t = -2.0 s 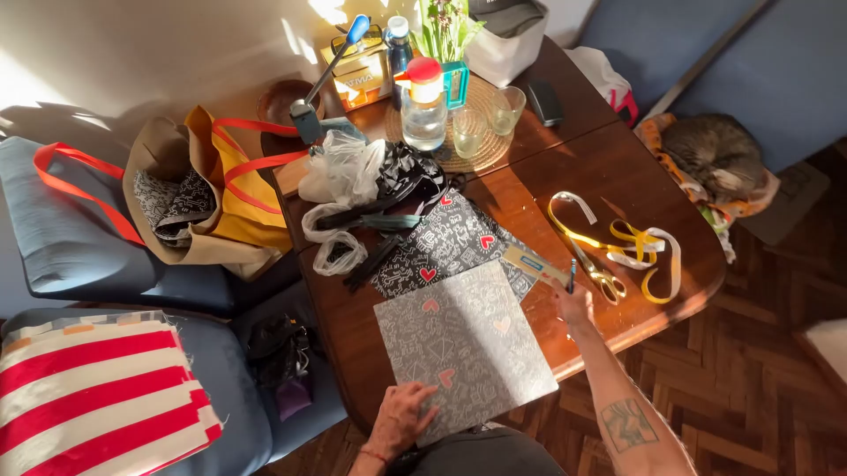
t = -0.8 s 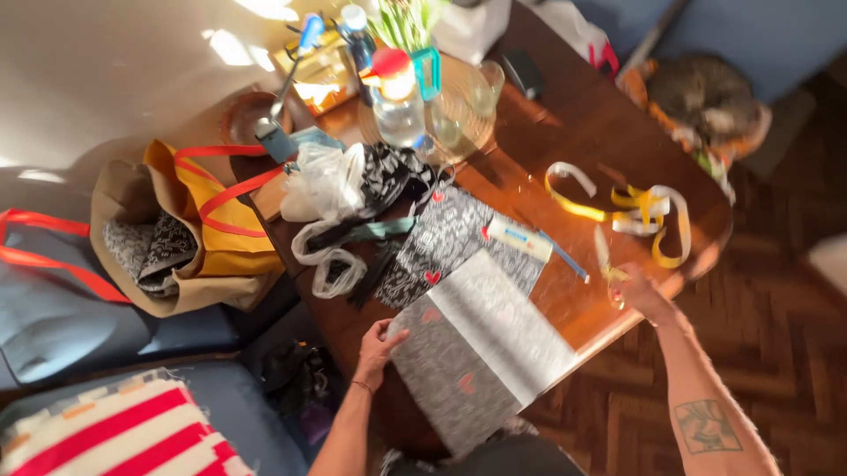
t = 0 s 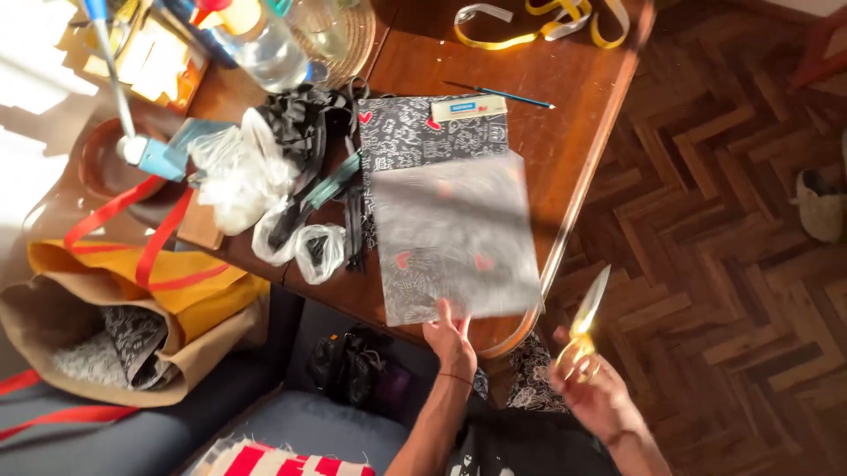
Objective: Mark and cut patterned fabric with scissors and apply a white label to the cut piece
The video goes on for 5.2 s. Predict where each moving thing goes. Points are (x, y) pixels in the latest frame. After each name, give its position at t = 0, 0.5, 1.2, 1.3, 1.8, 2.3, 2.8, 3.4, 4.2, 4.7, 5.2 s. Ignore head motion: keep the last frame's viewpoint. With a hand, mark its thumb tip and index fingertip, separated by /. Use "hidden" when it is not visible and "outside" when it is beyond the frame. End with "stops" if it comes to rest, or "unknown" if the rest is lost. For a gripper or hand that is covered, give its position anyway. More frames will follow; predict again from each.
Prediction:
grey patterned fabric with red hearts: (455, 241) (446, 236) (449, 237) (449, 238) (449, 239) (448, 239) (448, 242) (450, 243) (452, 253) (452, 258) (452, 262)
gold-handled scissors: (581, 333) (506, 360) (504, 340) stops
left hand: (437, 302)/(441, 324) (474, 298)/(457, 321) (479, 300)/(458, 324) (480, 300)/(459, 321) (483, 301)/(463, 326) (482, 302)/(465, 324) (487, 307)/(477, 331) (490, 310)/(483, 332) (495, 322)/(492, 337) (494, 322)/(490, 342) (495, 326)/(492, 347)
right hand: (582, 368)/(559, 333) (506, 378)/(505, 394) (504, 360)/(487, 355) (501, 358)/(495, 367) (506, 364)/(508, 374) (499, 357)/(508, 374) (514, 361)/(511, 375) (500, 359)/(499, 372) stops

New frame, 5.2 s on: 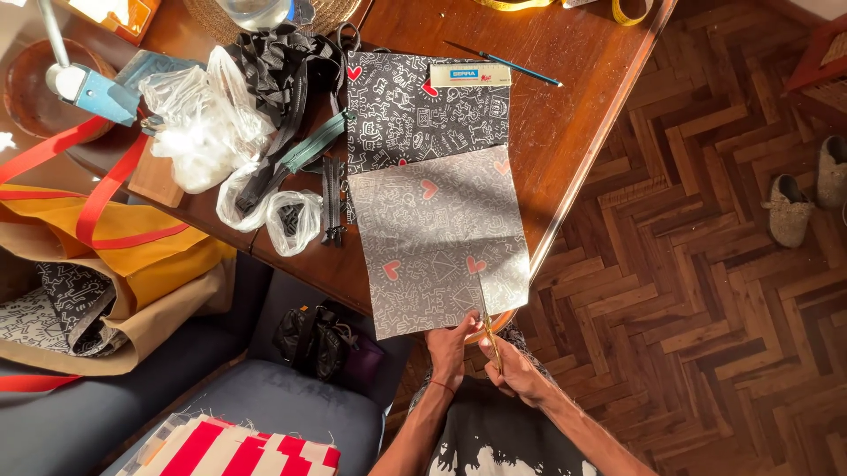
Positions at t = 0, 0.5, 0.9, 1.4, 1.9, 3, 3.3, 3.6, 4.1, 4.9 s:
grey patterned fabric with red hearts: (438, 241) (438, 245) (439, 246) (443, 251) (445, 250) (445, 255) (446, 256) (449, 252) stops
gold-handled scissors: (488, 323) (488, 320) (487, 318) (486, 310) (486, 300) (484, 289) (485, 285) (488, 283) stops
left hand: (477, 311)/(472, 331) (476, 316)/(477, 328) (477, 318)/(462, 343) (481, 321)/(450, 349) (478, 320)/(479, 331) (478, 321)/(482, 332) (477, 321)/(482, 333) (499, 353)/(463, 379) (494, 354)/(494, 315) (494, 355)/(499, 313)
right hand: (482, 341)/(478, 354) (485, 342)/(471, 339) (483, 332)/(471, 341) (482, 327)/(472, 338) (479, 323)/(475, 331) (479, 322)/(475, 297) (477, 306)/(472, 304) (481, 314)/(473, 299) (482, 317)/(478, 289) (478, 300)/(473, 270)

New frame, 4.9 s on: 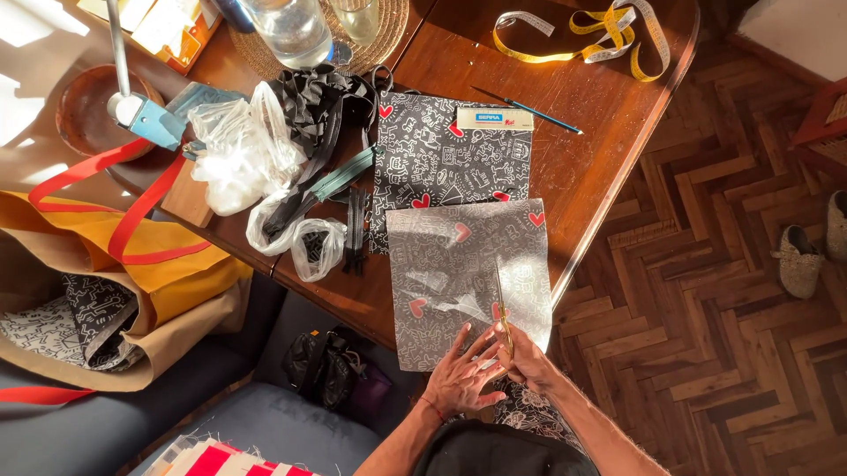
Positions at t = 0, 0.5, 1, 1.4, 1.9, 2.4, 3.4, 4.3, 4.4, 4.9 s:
grey patterned fabric with red hearts: (468, 284) (469, 286) (470, 286) (471, 285) (471, 287) (472, 288) (471, 288) (450, 294) (438, 299) (455, 286)
gold-handled scissors: (504, 315) (503, 310) (503, 300) (502, 295) (502, 288) (501, 280) (501, 256) (534, 255) (540, 249) (566, 186)
left hand: (511, 395)/(516, 352) (509, 395)/(515, 354) (509, 397)/(513, 357) (506, 394)/(518, 355) (499, 394)/(518, 354) (502, 393)/(518, 354) (499, 394)/(521, 355) (500, 390)/(518, 357) (493, 400)/(503, 362) (447, 315)/(436, 326)
right hand: (495, 337)/(490, 307) (496, 339)/(496, 311) (506, 332)/(487, 315) (496, 314)/(490, 318) (496, 303)/(486, 299) (497, 296)/(488, 298) (491, 276)/(486, 262) (514, 272)/(532, 265) (520, 274)/(547, 241) (553, 219)/(562, 189)

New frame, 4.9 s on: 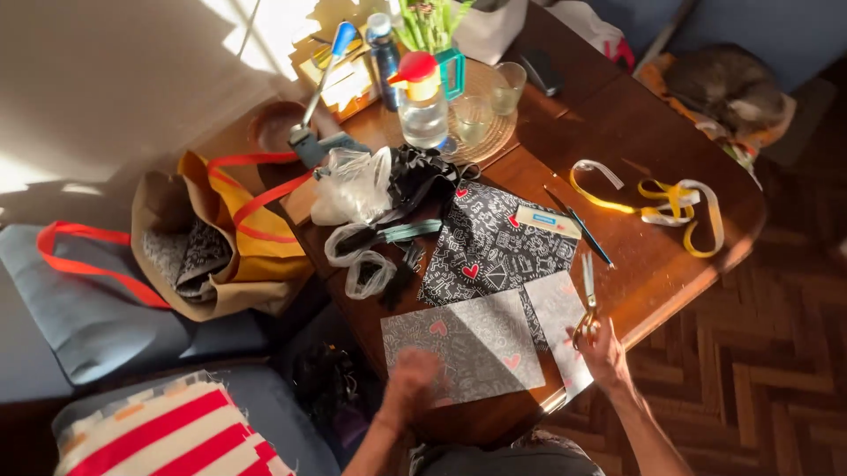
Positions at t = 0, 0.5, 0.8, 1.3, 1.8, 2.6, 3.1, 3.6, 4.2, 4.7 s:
gold-handled scissors: (590, 308) (592, 324) (583, 323) stops
short black zipper: (401, 280) (405, 284) (464, 329) (516, 341) (525, 342) (528, 343) (527, 343) (525, 336) (513, 228) (513, 228)
left hand: (446, 370)/(433, 376) (405, 294)/(402, 290) (475, 330)/(473, 330) (525, 360)/(519, 358) (525, 367)/(527, 337) (537, 371)/(530, 336) (532, 363)/(529, 340) (485, 393)/(481, 355) (414, 400)/(372, 385) (431, 406)/(427, 407)
right hand: (570, 331)/(588, 310) (587, 344)/(594, 335) (581, 348)/(593, 336) (538, 405)/(529, 367) (538, 416)/(533, 373) (541, 423)/(546, 379) (570, 362)/(572, 358) (524, 364)/(540, 361) (576, 261)/(583, 265) (582, 342)/(595, 332)

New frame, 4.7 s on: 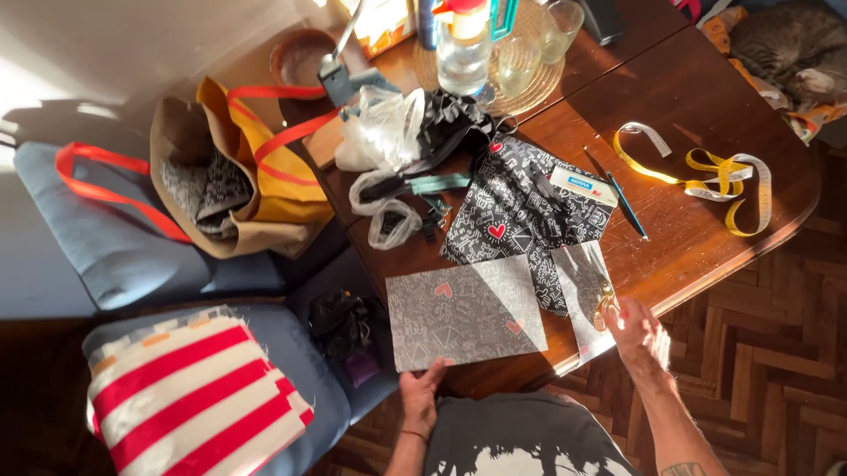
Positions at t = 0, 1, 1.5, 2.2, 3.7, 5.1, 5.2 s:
grey patterned fabric with red hearts: (464, 312) (470, 294) (459, 291) (464, 294) (463, 297) stops
gold-handled scissors: (603, 297) (564, 379) (530, 380) stops
left hand: (443, 357)/(439, 358) (498, 335)/(491, 340) (506, 318)/(498, 331) (521, 333)/(493, 349) (522, 338)/(494, 359) stops
right hand: (599, 310)/(614, 301) (552, 395)/(551, 403) (526, 396)/(524, 415) (523, 386)/(517, 399) (524, 388)/(528, 407) (518, 391)/(529, 412) (518, 391)/(527, 411)

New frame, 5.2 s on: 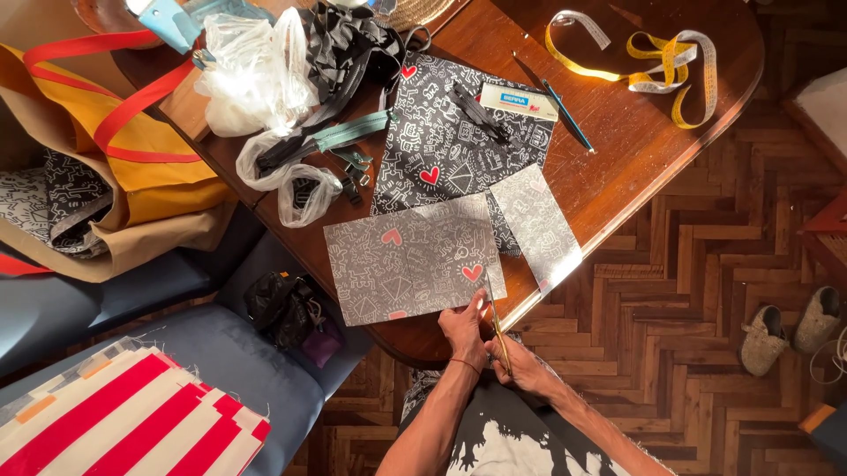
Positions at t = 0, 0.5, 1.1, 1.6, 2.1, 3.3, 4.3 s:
gold-handled scissors: (496, 325) (499, 324) (499, 315) (500, 314) (501, 311) (498, 309) (497, 303)
left hand: (483, 288)/(459, 316) (484, 289)/(461, 316) (487, 291)/(464, 315) (490, 294)/(469, 318) (493, 297)/(464, 322) (488, 299)/(484, 318) (490, 299)/(482, 329)
right hand: (485, 342)/(497, 356) (486, 336)/(501, 350) (489, 329)/(486, 343) (490, 322)/(490, 337) (490, 321)/(493, 334) (497, 320)/(492, 336) (490, 318)/(480, 322)

